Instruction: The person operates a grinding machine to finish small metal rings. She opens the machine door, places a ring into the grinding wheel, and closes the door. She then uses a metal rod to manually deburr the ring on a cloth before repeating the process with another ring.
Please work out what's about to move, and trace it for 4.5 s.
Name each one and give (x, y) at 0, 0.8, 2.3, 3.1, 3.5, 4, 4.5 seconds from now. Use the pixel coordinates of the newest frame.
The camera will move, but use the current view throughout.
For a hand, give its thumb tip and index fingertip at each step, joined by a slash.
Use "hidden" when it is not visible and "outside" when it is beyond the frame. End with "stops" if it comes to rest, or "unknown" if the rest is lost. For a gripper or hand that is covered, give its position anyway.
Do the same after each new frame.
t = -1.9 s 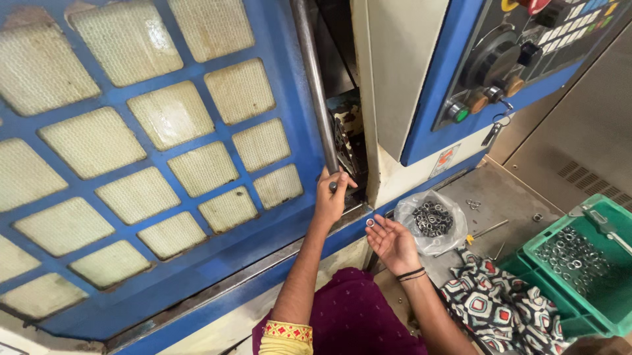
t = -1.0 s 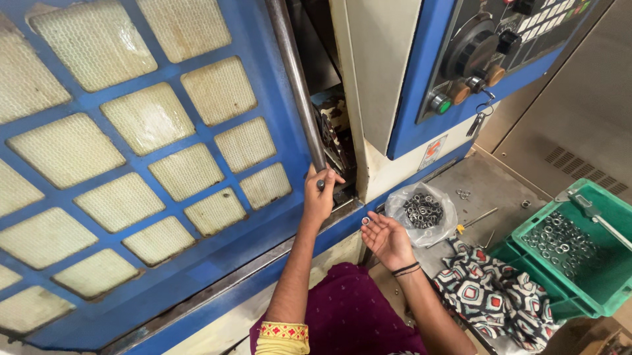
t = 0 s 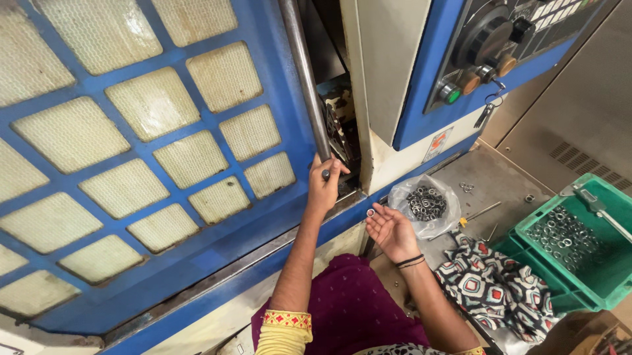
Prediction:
blue sliding machine door: (155, 148) (156, 154) (100, 214) (28, 298) (27, 298) (13, 292) (13, 292)
short metal rod: (326, 175) (327, 168) (244, 220) (75, 332) (62, 326) (60, 321) (58, 319)
small metal ring: (370, 212) (372, 211) (347, 223) (255, 246) (196, 210) (171, 191) (164, 199)
left hand: (338, 161)/(344, 171) (339, 156)/(346, 169) (250, 201)/(263, 219) (62, 310)/(84, 304) (51, 304)/(59, 311) (51, 297)/(55, 305) (51, 295)/(55, 303)
right hand: (386, 209)/(375, 207) (388, 207)/(376, 205) (364, 217)/(353, 217) (271, 231)/(258, 237) (191, 204)/(188, 207) (184, 193)/(161, 193) (176, 199)/(153, 198)

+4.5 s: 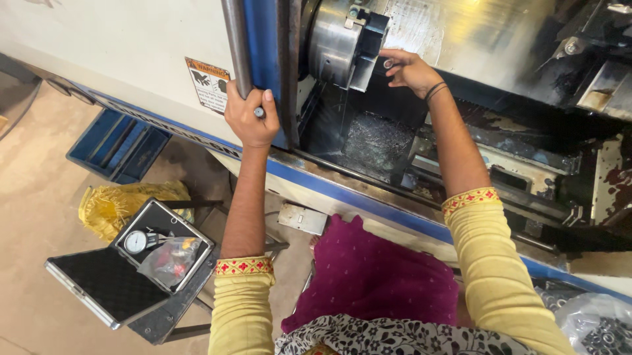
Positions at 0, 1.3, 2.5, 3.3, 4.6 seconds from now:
blue sliding machine door: (259, 67) (259, 67) (259, 67) (259, 67) (286, 63)
short metal rod: (260, 112) (259, 112) (255, 113) (258, 111) (302, 131)
small metal ring: hidden (410, 42) (397, 37) (399, 42) (389, 52)
left hand: (269, 90)/(266, 97) (268, 89)/(264, 97) (263, 90)/(261, 100) (265, 89)/(263, 98) (312, 109)/(308, 114)
right hand: (396, 74)/(381, 54) (430, 45)/(410, 40) (406, 44)/(397, 34) (407, 48)/(400, 40) (388, 53)/(395, 42)

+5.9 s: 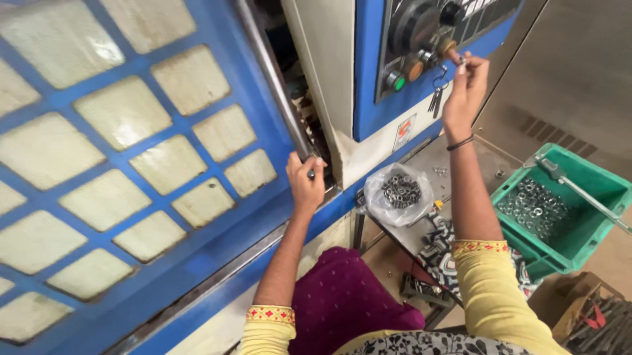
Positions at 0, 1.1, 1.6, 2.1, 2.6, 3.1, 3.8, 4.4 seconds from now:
blue sliding machine door: (148, 158) (157, 166) (223, 179) stops
short metal rod: (311, 175) (318, 182) (355, 243) (384, 285) (383, 287) (382, 283) hidden hidden
small metal ring: (462, 61) (409, 97) (448, 219) hidden hidden hidden hidden hidden
black, white and red patterned cloth: (449, 251) (449, 251) (449, 251) (458, 228) (459, 232) (428, 236) (382, 265) (379, 266)
left hand: (321, 160)/(323, 165) (325, 165)/(315, 145) (362, 231)/(377, 228) (364, 260)/(375, 274) (368, 259)/(377, 276) (380, 261)/(387, 264) (371, 259)/(379, 258) (365, 258)/(372, 259)
right hand: (463, 66)/(462, 65) (411, 101)/(410, 97) (447, 216)/(446, 216) (439, 254)/(441, 250) (433, 239)/(439, 251) (418, 242)/(419, 250) (371, 257)/(370, 274) (366, 257)/(367, 272)

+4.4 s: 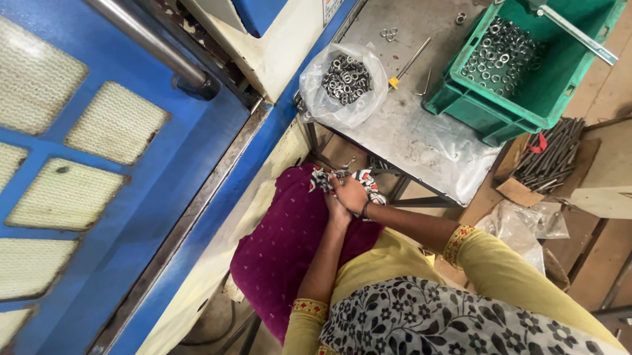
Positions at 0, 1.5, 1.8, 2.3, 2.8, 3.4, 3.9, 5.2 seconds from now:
short metal rod: hidden hidden hidden (342, 197) (350, 195) (291, 210) (273, 243) (276, 240)
small metal ring: hidden hidden hidden hidden hidden hidden (281, 215) (276, 230)
black, white and red patterned cloth: (348, 185) (346, 187) (346, 191) (357, 182) (419, 136) (393, 152) stops
left hand: (332, 177)/(340, 175) (343, 184)/(345, 177) (334, 182)/(340, 175) (325, 177)/(345, 174) (333, 176)/(339, 176) (278, 202)/(286, 192) (265, 242)/(269, 237) (270, 242)/(273, 239)
right hand: (332, 177)/(338, 190) (344, 192)/(341, 190) (348, 194)/(354, 193) (366, 185)/(370, 181) (426, 141)/(440, 138) (320, 164)/(315, 167) (282, 217)/(276, 213) (279, 230)/(272, 229)

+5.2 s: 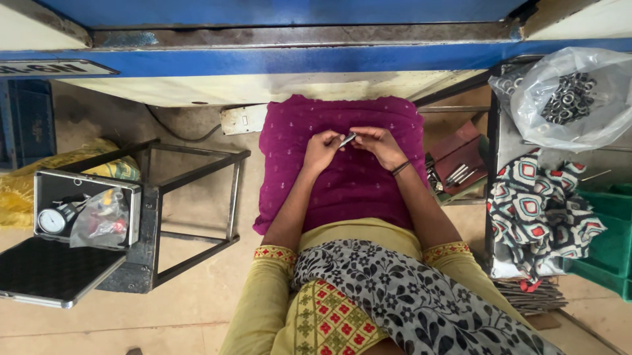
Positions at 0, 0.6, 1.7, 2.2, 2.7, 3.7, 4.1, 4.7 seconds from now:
short metal rod: (346, 141) (346, 141) (347, 143) (348, 138) (345, 137) (355, 137) (358, 145) (357, 149)
small metal ring: (354, 135) (354, 136) (354, 137) (354, 133) (356, 134) (347, 129) (345, 145) (344, 147)
left hand: (341, 137)/(344, 138) (343, 138)/(344, 140) (344, 138)/(344, 139) (346, 138)/(346, 135) (349, 144)/(349, 132) (355, 154)/(340, 115) (347, 155)/(349, 135) (342, 152)/(344, 141)
right hand: (358, 139)/(352, 130) (358, 140)/(352, 132) (358, 141)/(352, 132) (359, 138)/(354, 129) (359, 142)/(354, 123) (356, 144)/(356, 136) (368, 151)/(367, 143) (360, 155)/(364, 146)

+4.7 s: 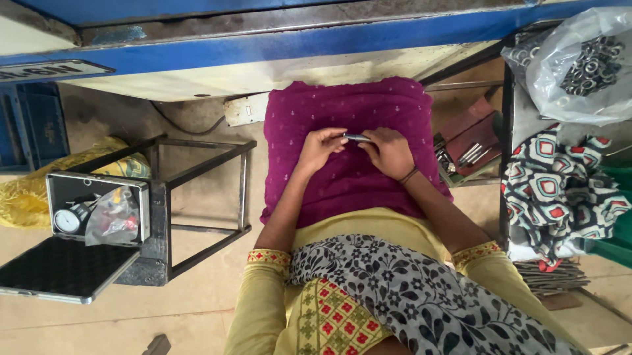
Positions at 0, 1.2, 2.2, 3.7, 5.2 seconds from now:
left hand: (344, 141)/(345, 130) (348, 145)/(350, 130) (346, 144)/(349, 134) (349, 147)/(351, 139) (353, 151)/(354, 140)

